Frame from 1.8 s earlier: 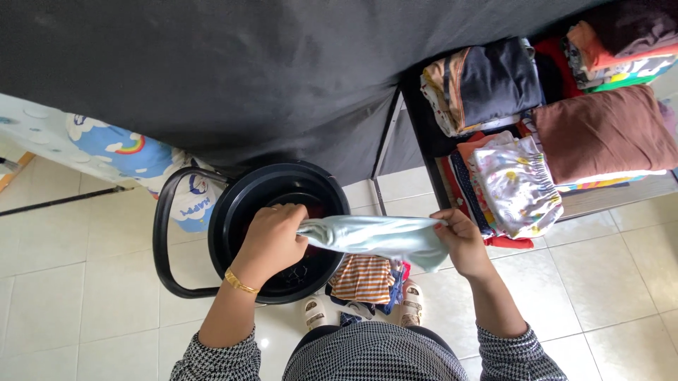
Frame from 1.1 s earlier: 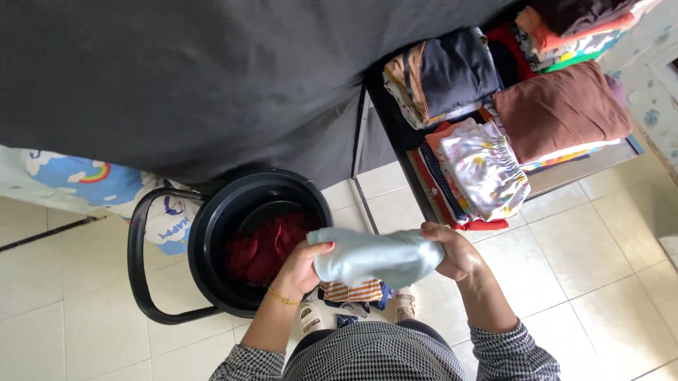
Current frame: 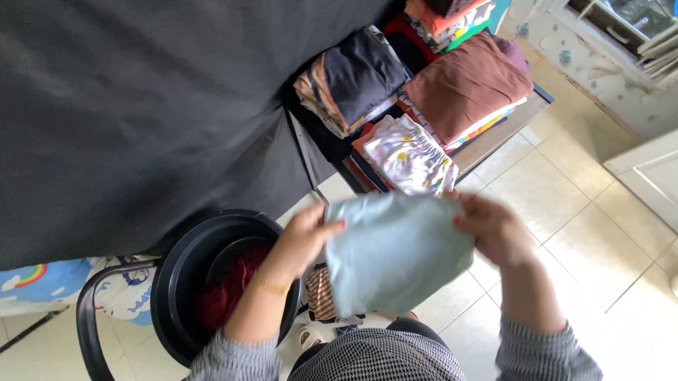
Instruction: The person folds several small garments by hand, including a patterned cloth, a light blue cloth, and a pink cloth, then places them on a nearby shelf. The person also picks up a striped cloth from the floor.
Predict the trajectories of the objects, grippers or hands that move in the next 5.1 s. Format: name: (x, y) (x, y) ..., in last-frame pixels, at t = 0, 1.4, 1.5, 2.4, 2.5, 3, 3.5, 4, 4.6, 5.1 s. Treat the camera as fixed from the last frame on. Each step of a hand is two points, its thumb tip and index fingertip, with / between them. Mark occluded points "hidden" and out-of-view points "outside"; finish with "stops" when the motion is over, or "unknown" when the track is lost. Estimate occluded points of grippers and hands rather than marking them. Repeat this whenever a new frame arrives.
light blue cloth: (397, 252) (434, 153) (437, 152) (588, 126) (591, 141) (601, 240) (676, 228) outside (635, 65) (605, 27)
folded dark purple and orange clothes: (445, 8) (445, 8) (445, 8) (445, 8) (445, 8) (445, 8) (445, 8) (445, 8) (445, 8) (480, 3)
left hand: (348, 222)/(345, 209) (406, 174)/(385, 166) (409, 177)/(385, 169) (515, 171)/(509, 155) (515, 192)/(513, 180) (488, 301)/(487, 291) (532, 267)/(528, 258) (631, 160)/(626, 152) (517, 29)/(506, 50) outside
right hand: (446, 220)/(449, 207) (447, 183)/(467, 154) (423, 200)/(437, 157) (608, 121)/(587, 115) (604, 150)/(595, 133) (612, 265)/(614, 232) outside outside (645, 93)/(632, 66) (613, 57)/(609, 31)

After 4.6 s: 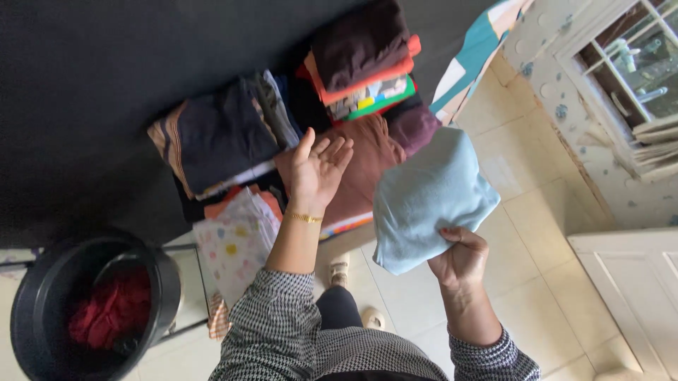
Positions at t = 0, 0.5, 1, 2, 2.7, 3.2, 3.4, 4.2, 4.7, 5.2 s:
light blue cloth: (432, 201) (417, 143) (431, 110) (339, 62) hidden hidden hidden (292, 90) hidden hidden
folded dark purple and orange clothes: (360, 51) (352, 57) (360, 47) (222, 126) (341, 51) (348, 49) (346, 46) (309, 38) hidden hidden
left hand: (310, 130)/(327, 140) (306, 44)/(321, 71) (333, 36)/(331, 47) (202, 146)/(180, 129) (314, 57)/(301, 43) (326, 62)/(311, 74) (317, 64)/(309, 84) (255, 181)/(254, 181) (183, 371)/(183, 368) outside
right hand: (444, 234)/(448, 193) (425, 180)/(439, 141) (437, 148)/(450, 108) (338, 109)/(317, 82) (427, 14)/(385, 29) (381, 29)/(401, 2) (333, 67)/(333, 34) (282, 148)/(268, 122) (209, 297)/(192, 284) outside/(135, 376)

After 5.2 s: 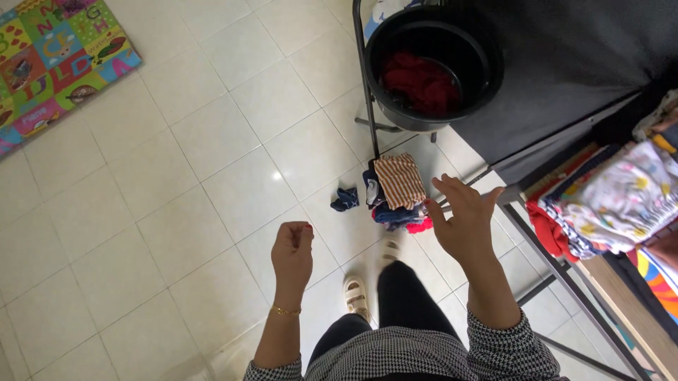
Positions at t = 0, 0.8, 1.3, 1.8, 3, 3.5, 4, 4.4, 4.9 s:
pink cartoon-print garment: hidden hidden hidden hidden hidden (359, 49) (372, 67) outside outside
dark red garment: (420, 83) (420, 83) (420, 83) (392, 72) (393, 38) (394, 1) stops
black and gray garment: hidden hidden hidden hidden (377, 21) (377, 21) (379, 70) (414, 59) (414, 59)
left hand: (306, 228)/(309, 228) (320, 97)/(322, 100) (340, 65)/(341, 71) (327, 46)/(329, 50) (324, 54)/(324, 61) (321, 55)/(320, 61) (325, 62)/(325, 68) (369, 36)/(382, 9) (371, 32)/(375, 34)
right hand: (429, 201)/(434, 183) (421, 108)/(430, 99) (374, 130)/(378, 129) (364, 122)/(385, 116) (405, 83)/(399, 92) (375, 126)/(397, 143) (373, 105)/(374, 106) (396, 55)/(398, 54) (379, 44)/(392, 36)

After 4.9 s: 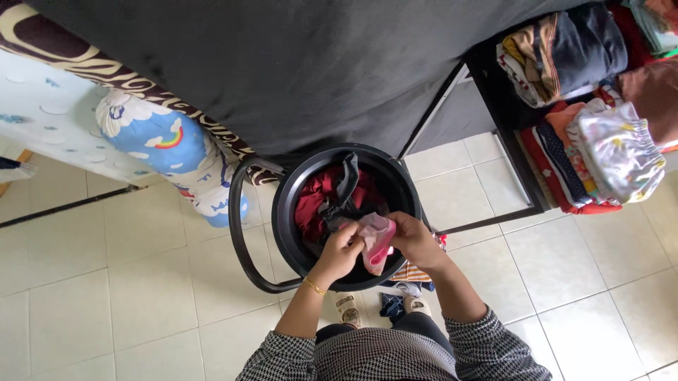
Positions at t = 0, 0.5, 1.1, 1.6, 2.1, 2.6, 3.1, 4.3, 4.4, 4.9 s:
pink cartoon-print garment: (375, 240) (374, 255) (370, 260) (376, 262) (388, 253) (405, 258) (382, 242) (399, 265) (404, 277) (409, 255)
left hand: (365, 241)/(370, 239) (334, 222)/(336, 221) (360, 244)/(356, 242) (356, 243)/(350, 246) (332, 237)/(336, 236) (357, 252)/(355, 265) (326, 257)/(317, 261) (329, 280)/(325, 285) (327, 283)/(319, 293) (311, 273)/(297, 281)
right hand: (384, 241)/(380, 224) (383, 240)/(383, 241) (390, 241)/(383, 231) (392, 239)/(386, 229) (422, 235)/(416, 221) (437, 193)/(428, 186) (431, 231)/(433, 226) (434, 177)/(443, 173) (436, 175)/(442, 172) (449, 183)/(452, 176)

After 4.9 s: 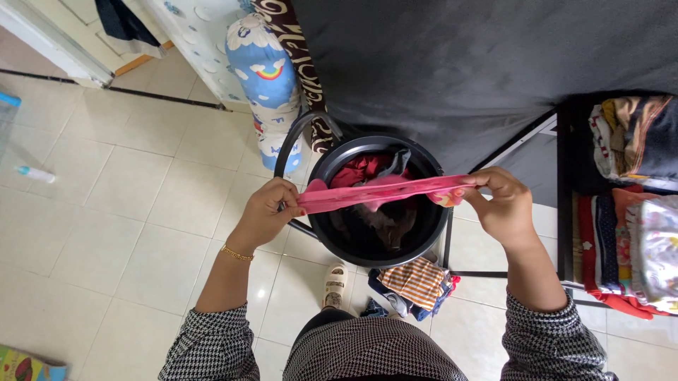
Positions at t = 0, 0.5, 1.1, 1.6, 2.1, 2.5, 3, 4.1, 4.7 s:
pink cartoon-print garment: (383, 193) (385, 208) (385, 227) (403, 250) (396, 241) (399, 240) (392, 237) (380, 235) (366, 242)
left hand: (307, 209)/(294, 210) (304, 203)/(303, 207) (349, 247)/(357, 224) (394, 249)/(391, 251) (397, 225)/(405, 237) (391, 232)/(396, 231) (396, 240)/(400, 234) (370, 251)/(362, 247) (360, 255)/(359, 243)
right hand: (459, 186)/(463, 181) (478, 181)/(474, 192) (413, 225)/(408, 218) (443, 208)/(444, 192) (404, 262)/(392, 263) (439, 244)/(424, 233) (399, 246)/(387, 246) (400, 264)/(385, 237) (402, 240)/(377, 240)

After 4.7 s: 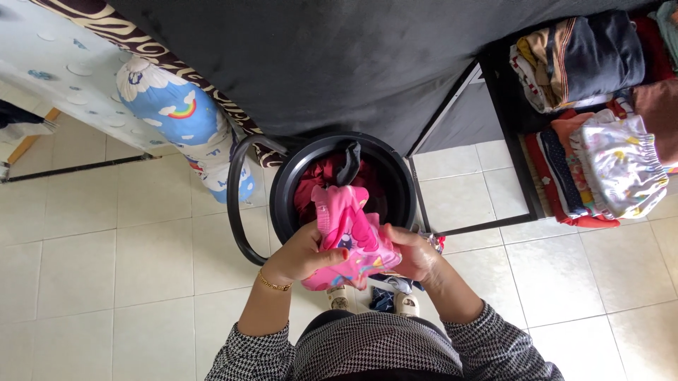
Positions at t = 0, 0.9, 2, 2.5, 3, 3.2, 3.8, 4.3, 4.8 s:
pink cartoon-print garment: (350, 239) (407, 213) (599, 175) (640, 148) (630, 155) (639, 151) (636, 153) (628, 159) (658, 147)
left hand: (348, 254)/(343, 243) (391, 198)/(386, 201) (577, 160)/(589, 121) (636, 110)/(637, 83) (617, 119)/(595, 125) (626, 120)/(610, 124) (608, 130)/(610, 119) (579, 133)/(565, 144) (638, 132)/(630, 134)
right hand: (382, 225)/(359, 233) (454, 215)/(462, 185) (657, 198)/(652, 205) outside (668, 180)/outside (664, 167)/outside (644, 145)/(660, 132) (643, 133)/(654, 116) outside

